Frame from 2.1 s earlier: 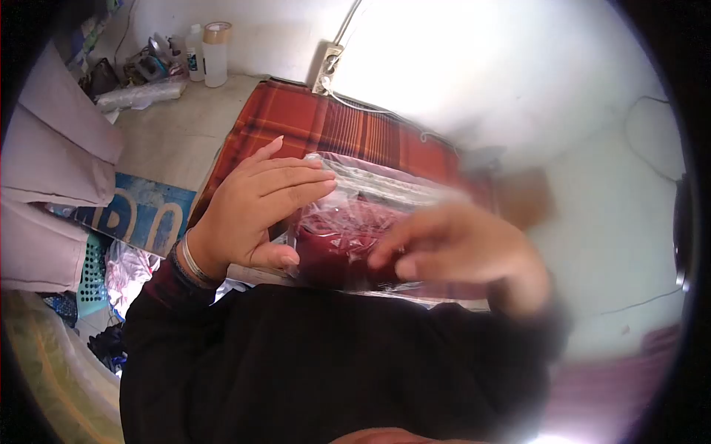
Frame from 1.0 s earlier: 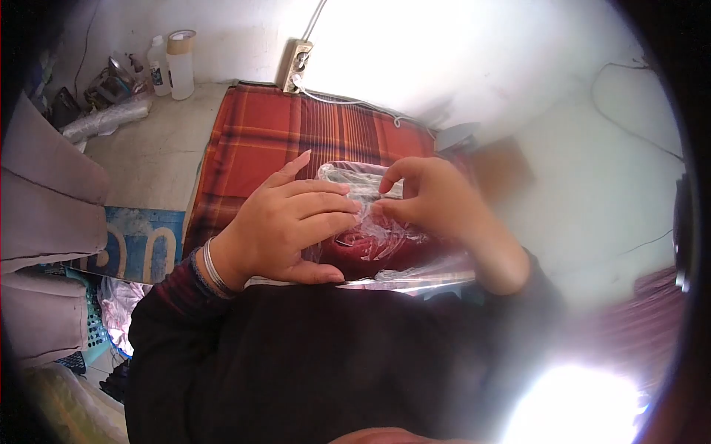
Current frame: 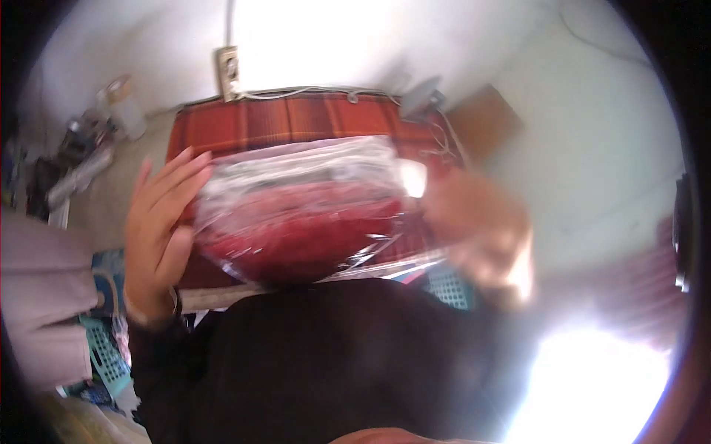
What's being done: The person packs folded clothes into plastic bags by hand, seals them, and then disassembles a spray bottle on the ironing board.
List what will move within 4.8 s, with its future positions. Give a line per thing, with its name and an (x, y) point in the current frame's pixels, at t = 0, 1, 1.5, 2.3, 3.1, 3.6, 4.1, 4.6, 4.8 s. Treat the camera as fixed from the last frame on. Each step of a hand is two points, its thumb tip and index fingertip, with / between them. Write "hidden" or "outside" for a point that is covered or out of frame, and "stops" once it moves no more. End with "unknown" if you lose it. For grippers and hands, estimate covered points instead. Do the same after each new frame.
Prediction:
clear plastic bag of folded maroon clothes: (302, 209) (311, 232) (329, 227) (332, 211) (238, 234) (253, 204) (253, 207) (262, 210) (268, 213)
piece of clear tape: hidden hidden hidden hidden (230, 186) (215, 179) (214, 192) (232, 193) hidden
left hand: (201, 226)/(209, 174) (265, 235)/(207, 197) (285, 206)/(238, 162) (253, 264)/(213, 216) (221, 273)/(207, 242) (230, 260)/(214, 234) (230, 263)/(216, 242) (232, 272)/(218, 250) (226, 273)/(214, 250)
right hand: (449, 252)/(438, 213) (497, 218)/(494, 222) (503, 234)/(499, 236) (520, 174)/(518, 172) (236, 185)/(229, 177) (226, 175)/(217, 172) (221, 180)/(179, 166) (220, 202)/(217, 182) (198, 167)/(224, 157)

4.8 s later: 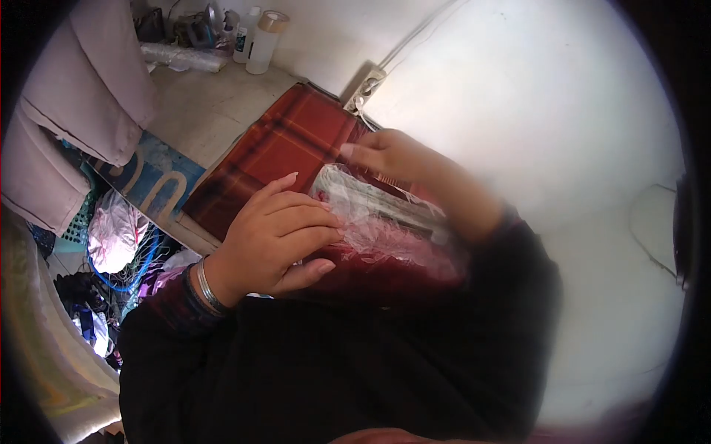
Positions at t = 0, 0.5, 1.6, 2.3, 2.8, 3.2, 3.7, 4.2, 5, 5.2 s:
clear plastic bag of folded maroon clothes: (380, 240) (379, 250) (334, 304) (319, 284) (315, 277) (318, 282) (317, 290) (316, 288) (352, 209) (330, 219)
left hand: (328, 263)/(333, 238) (266, 230)/(286, 203) (295, 267)/(301, 261) (262, 190)/(284, 193) (280, 176)/(298, 188) (288, 179)/(303, 180) (288, 188)/(302, 179) (275, 204)/(292, 183) (333, 117)/(334, 128) (323, 134)/(315, 144)
right hand: (343, 159)/(352, 163) (458, 234)/(448, 231) (390, 298)/(375, 280) (414, 291)/(397, 258) (388, 220)/(390, 206) (388, 241)/(391, 224) (386, 252)/(391, 234) (384, 257)/(387, 238) (442, 181)/(424, 173) (407, 181)/(393, 184)

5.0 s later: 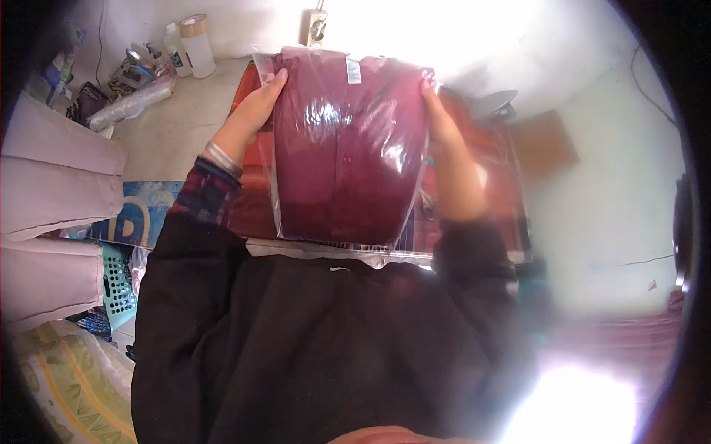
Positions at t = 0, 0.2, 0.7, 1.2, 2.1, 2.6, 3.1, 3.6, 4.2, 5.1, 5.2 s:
clear plastic bag of folded maroon clothes: (348, 147) (336, 166) (330, 157) (330, 153) hidden hidden hidden (328, 153) stops
left hand: (283, 71)/(294, 81) (290, 92)/(289, 104) (326, 149)/(315, 120) (326, 147)/(316, 120) unknown
right hand: (424, 81)/(404, 81) (392, 97)/(382, 106) (332, 148)/(344, 121) unknown

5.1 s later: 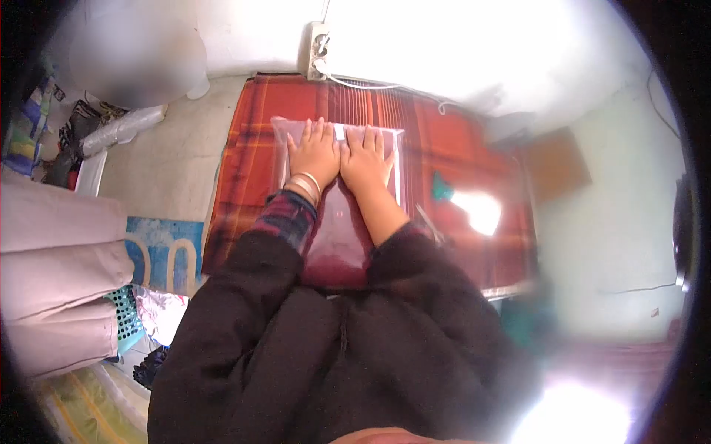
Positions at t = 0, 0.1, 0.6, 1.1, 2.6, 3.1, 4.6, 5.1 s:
clear plastic bag of folded maroon clothes: (338, 200) (338, 198) (338, 197) (338, 199) (442, 253) (479, 280) (524, 245) (509, 223)
left hand: (336, 143)/(326, 124) (335, 143)/(326, 123) (333, 143)/(325, 124) (334, 143)/(325, 124) (361, 241)/(315, 156) (523, 273)/(543, 236) (540, 257)/(517, 202) (536, 236)/(504, 188)

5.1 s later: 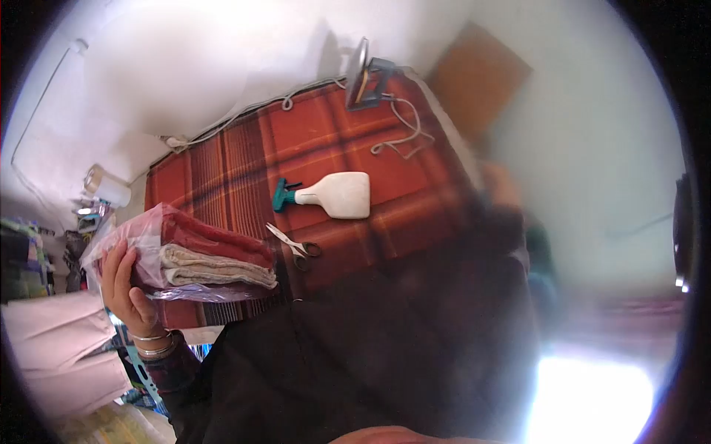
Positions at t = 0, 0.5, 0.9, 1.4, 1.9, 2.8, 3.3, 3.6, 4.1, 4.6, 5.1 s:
clear plastic bag of folded maroon clothes: (189, 255) (135, 290) (121, 298) (130, 293) (133, 290) (137, 287) (154, 286) (181, 247) (217, 258) (189, 251) (188, 330)
piece of clear tape: hidden (388, 109) (120, 267) (135, 244) (139, 244) hidden hidden hidden hidden hidden hidden
left hand: (132, 286)/(130, 248) (128, 288)/(128, 256) (120, 285)/(120, 264) (120, 284)/(118, 264) (122, 279)/(120, 256) (145, 305)/(117, 271) (114, 316)/(90, 294) (136, 263)/(149, 244) (166, 229)/(175, 235) (151, 228)/(167, 225) (190, 354)/(185, 314)
right hand: (490, 173)/(485, 163) (395, 126)/(396, 124) (120, 275)/(129, 264) (132, 253)/(140, 234) (139, 256)/(142, 234) (138, 234)/(147, 215) (155, 247)/(151, 216) (215, 211)/(203, 218) (230, 209)/(224, 220) (186, 198)/(202, 183) (225, 382)/(220, 263)

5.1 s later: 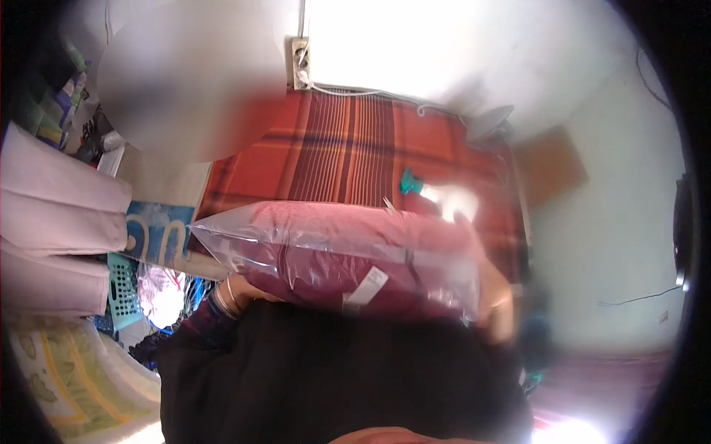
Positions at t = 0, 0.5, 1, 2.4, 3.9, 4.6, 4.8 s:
clear plastic bag of folded maroon clothes: (347, 260) (363, 280) (359, 285) (376, 269) (346, 275) (320, 274) (323, 273)
piece of clear tape: hidden hidden hidden hidden (365, 330) (300, 247) (298, 249)
left hand: (286, 292)/(298, 243) (295, 323)/(260, 254) (230, 289)/(239, 287) (299, 294)/(256, 248) (299, 316)/(278, 269) (293, 311)/(282, 273) (293, 310)/(281, 274)
right hand: (473, 306)/(459, 207) (413, 214)/(381, 211) (410, 226)/(387, 225) (539, 220)/(539, 223) (387, 335)/(367, 312) (299, 244)/(315, 234) (306, 257)/(317, 239)

